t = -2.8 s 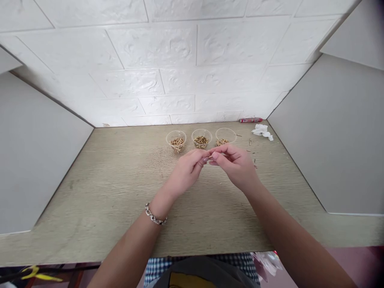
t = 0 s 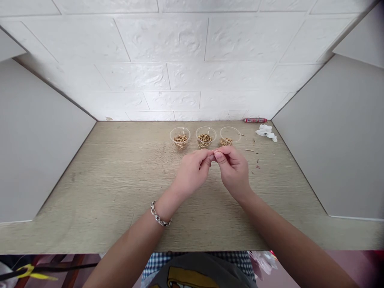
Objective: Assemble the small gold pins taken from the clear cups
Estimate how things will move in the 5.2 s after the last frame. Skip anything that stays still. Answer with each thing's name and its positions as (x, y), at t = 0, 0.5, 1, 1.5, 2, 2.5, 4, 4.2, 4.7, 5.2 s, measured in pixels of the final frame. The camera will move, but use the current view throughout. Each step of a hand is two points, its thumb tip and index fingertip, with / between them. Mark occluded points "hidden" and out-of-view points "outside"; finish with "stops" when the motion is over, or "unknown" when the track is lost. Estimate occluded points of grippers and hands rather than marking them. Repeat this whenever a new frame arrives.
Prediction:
left hand: (213, 156)/(214, 165) (214, 155)/(215, 165) (209, 149)/(210, 153) (210, 150)/(211, 154) (219, 158)/(218, 160) (217, 157)/(217, 156) (211, 151)/(208, 164) stops
right hand: (216, 153)/(213, 157) (218, 152)/(216, 155) (217, 151)/(214, 150) (216, 153)/(212, 151) (222, 152)/(220, 150) (219, 153)/(218, 153) (215, 160)/(215, 169) stops

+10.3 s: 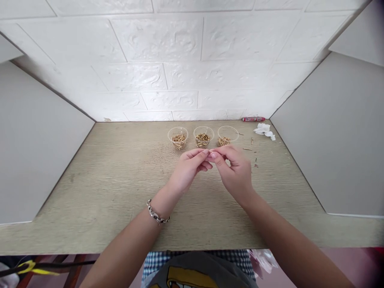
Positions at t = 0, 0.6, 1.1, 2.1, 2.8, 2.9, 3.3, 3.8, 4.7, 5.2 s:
left hand: (210, 151)/(213, 157) (217, 156)/(214, 164) (213, 156)/(210, 165) (210, 153)/(209, 165) (210, 152)/(210, 163) stops
right hand: (214, 154)/(209, 155) (215, 152)/(213, 160) (223, 148)/(221, 164) (215, 152)/(216, 166) (214, 153)/(213, 165) stops

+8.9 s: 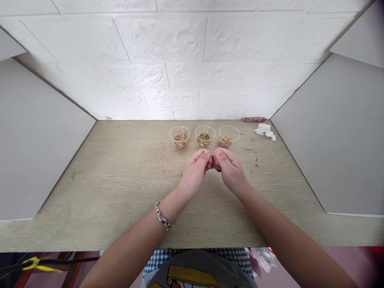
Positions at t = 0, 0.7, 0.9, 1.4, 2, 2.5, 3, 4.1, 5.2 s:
small gold pin: (211, 154) (212, 154) (212, 154) (212, 153) (212, 153) (213, 153) (227, 154) hidden hidden
small gold pin sleeve: (214, 154) (214, 154) (214, 154) (214, 153) (215, 153) (215, 152) (228, 153) hidden hidden
left hand: (212, 150)/(207, 164) (213, 152)/(209, 163) (212, 154)/(207, 162) (213, 152)/(209, 161) (213, 150)/(211, 162) (213, 150)/(212, 163) (194, 140)/(211, 165) (199, 142)/(214, 165) (203, 144)/(207, 141)
right hand: (216, 150)/(216, 165) (215, 153)/(217, 166) (213, 156)/(216, 167) (212, 154)/(219, 165) (217, 150)/(217, 165) (217, 148)/(216, 163) (230, 151)/(240, 161) (237, 160)/(248, 168) (211, 169)/(219, 178)

